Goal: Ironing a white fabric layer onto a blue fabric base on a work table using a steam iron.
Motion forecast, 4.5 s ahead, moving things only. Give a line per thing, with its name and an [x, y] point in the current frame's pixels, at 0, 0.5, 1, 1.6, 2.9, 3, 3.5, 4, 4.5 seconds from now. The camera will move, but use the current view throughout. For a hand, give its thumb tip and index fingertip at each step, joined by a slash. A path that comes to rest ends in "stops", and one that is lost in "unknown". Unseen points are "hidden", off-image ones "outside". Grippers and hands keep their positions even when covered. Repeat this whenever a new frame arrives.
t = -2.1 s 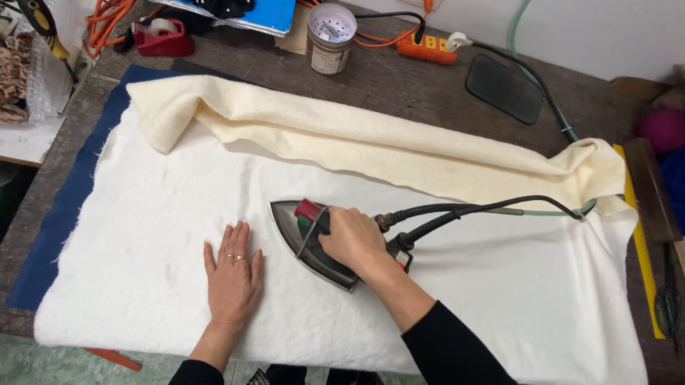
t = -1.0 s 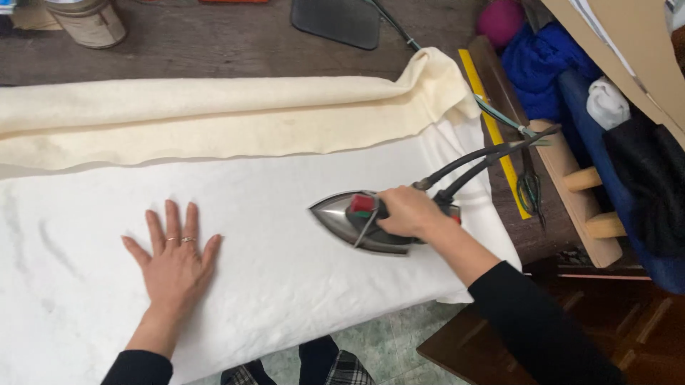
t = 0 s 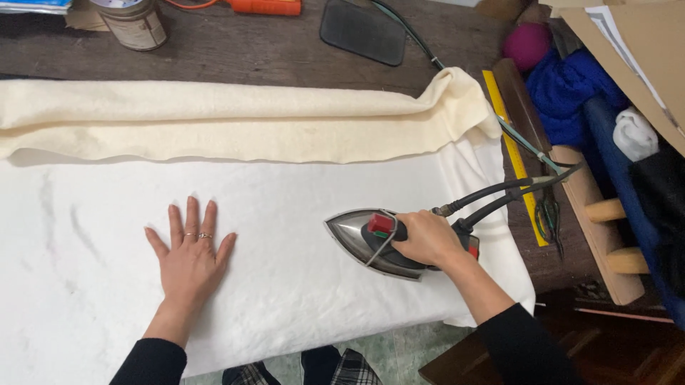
steam iron with black handle: [394, 244] [297, 226] [152, 218] [131, 251] [416, 209] [433, 210] [414, 231] [334, 253] [187, 271]
left hand: [235, 233]/[213, 203] [199, 249]/[173, 220] [107, 299]/[74, 276] [45, 324]/[9, 308] [207, 229]/[176, 200] [207, 230]/[177, 200] [206, 231]/[176, 201] [144, 261]/[114, 230] [12, 294]/[3, 267]
right hand: [392, 242]/[394, 231] [289, 217]/[299, 202] [131, 209]/[151, 192] [119, 251]/[130, 238] [421, 200]/[423, 198] [436, 202]/[438, 199] [422, 232]/[422, 231] [333, 257]/[339, 254] [171, 273]/[187, 262]

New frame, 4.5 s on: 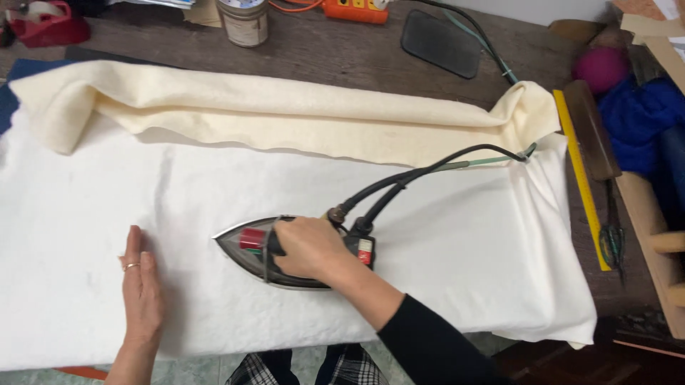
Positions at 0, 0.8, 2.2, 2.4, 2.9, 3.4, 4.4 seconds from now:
steam iron with black handle: [291, 252] [273, 256] [494, 252] [490, 254] [473, 82] [451, 39] [452, 41]
white and cream fleece fabric: [289, 205] [289, 205] [289, 205] [289, 205] [289, 205] [289, 205] [328, 193]
left hand: [146, 254]/[135, 230] [167, 236]/[147, 213] [306, 220]/[286, 185] [304, 220]/[285, 184] [308, 212]/[290, 175] [283, 234]/[268, 202] [152, 163]/[161, 146]
right hand: [279, 253]/[290, 245] [274, 257]/[268, 250] [501, 258]/[506, 253] [494, 259]/[495, 250] [472, 69]/[475, 68] [448, 28]/[464, 27] [629, 124]/[621, 123]

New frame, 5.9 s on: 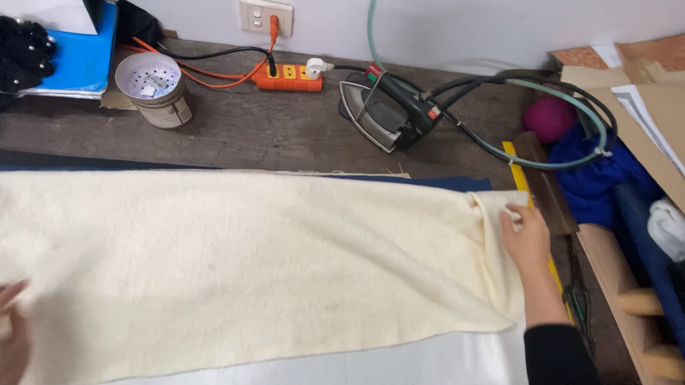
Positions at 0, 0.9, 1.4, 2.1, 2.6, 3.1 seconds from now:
white and cream fleece fabric: [268, 278] [273, 281] [281, 285] [277, 286] [281, 290] [274, 336]
left hand: [17, 307]/[28, 284] [85, 213]/[90, 193] [242, 270]/[257, 239] [140, 284]/[160, 250] [101, 198]/[100, 182] [80, 316]/[78, 287]
right hand: [504, 215]/[508, 207] [457, 195]/[447, 180] [373, 250]/[374, 224] [446, 216]/[440, 202] [459, 197]/[455, 189] [480, 258]/[471, 249]

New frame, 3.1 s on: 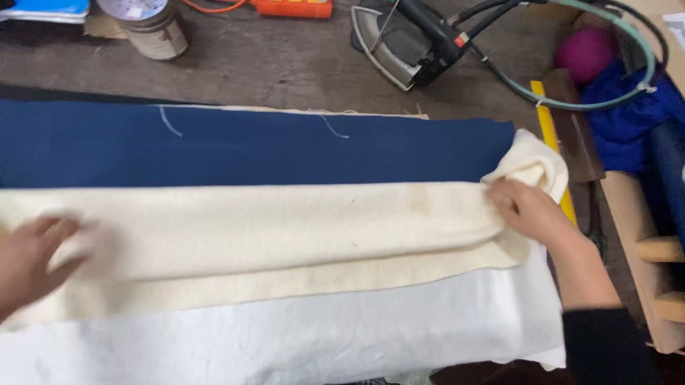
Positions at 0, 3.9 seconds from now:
white and cream fleece fabric: [284, 278] [281, 222]
left hand: [88, 256]/[81, 227] [103, 344]/[108, 306]
right hand: [499, 200]/[489, 191] [527, 270]/[517, 258]

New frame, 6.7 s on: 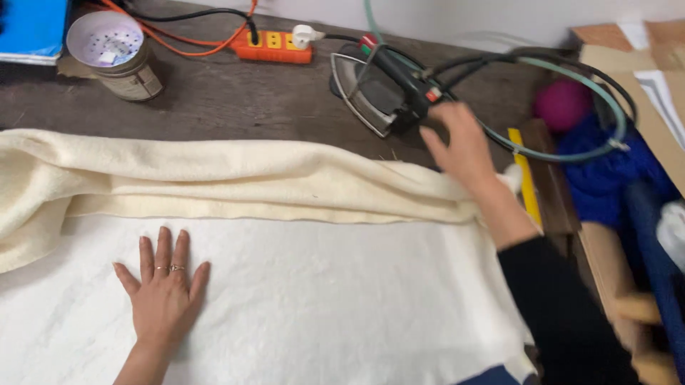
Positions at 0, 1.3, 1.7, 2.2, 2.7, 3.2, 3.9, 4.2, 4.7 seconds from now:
steam iron with black handle: [381, 88] [422, 276] [426, 277] [424, 282] [425, 280] [425, 280] [428, 282] [442, 323] [444, 329]
left hand: [205, 267]/[181, 233] [200, 270]/[178, 236] [198, 270]/[177, 237] [198, 268]/[178, 235] [198, 268]/[177, 234] [318, 290]/[315, 253] [320, 295]/[316, 256] [321, 295]/[316, 255] [325, 294]/[321, 257]
right hand: [424, 132]/[428, 116] [429, 281]/[439, 278] [430, 281]/[436, 278] [431, 280]/[442, 285] [432, 280]/[439, 282] [426, 277]/[430, 267] [433, 284]/[446, 285] [450, 323]/[461, 331] [448, 331]/[452, 328]

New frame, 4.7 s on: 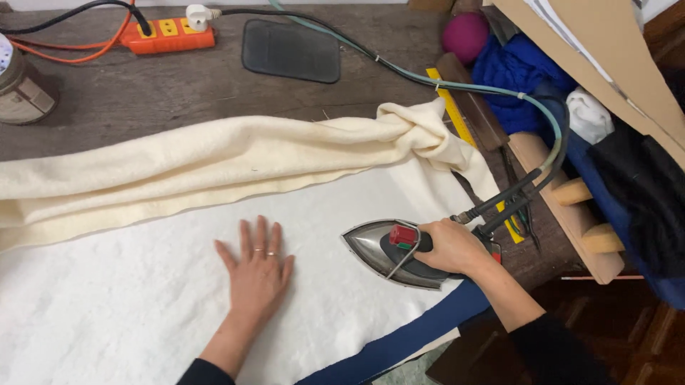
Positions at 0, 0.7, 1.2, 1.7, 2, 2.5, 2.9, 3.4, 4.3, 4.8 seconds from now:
steam iron with black handle: [413, 253] [407, 227] [409, 232] [436, 270] [434, 269] [433, 271] [434, 271] [413, 234] [415, 280] [417, 281]
left hand: [296, 259]/[281, 225] [326, 270]/[310, 230] stops
right hand: [416, 253]/[420, 250] [404, 211]/[415, 216] [404, 207]/[419, 212] [432, 251]/[450, 258] [430, 248]/[455, 248] [428, 248]/[452, 253] [429, 248]/[452, 255] [405, 208]/[425, 221] [409, 265]/[418, 266] [410, 268]/[434, 273]

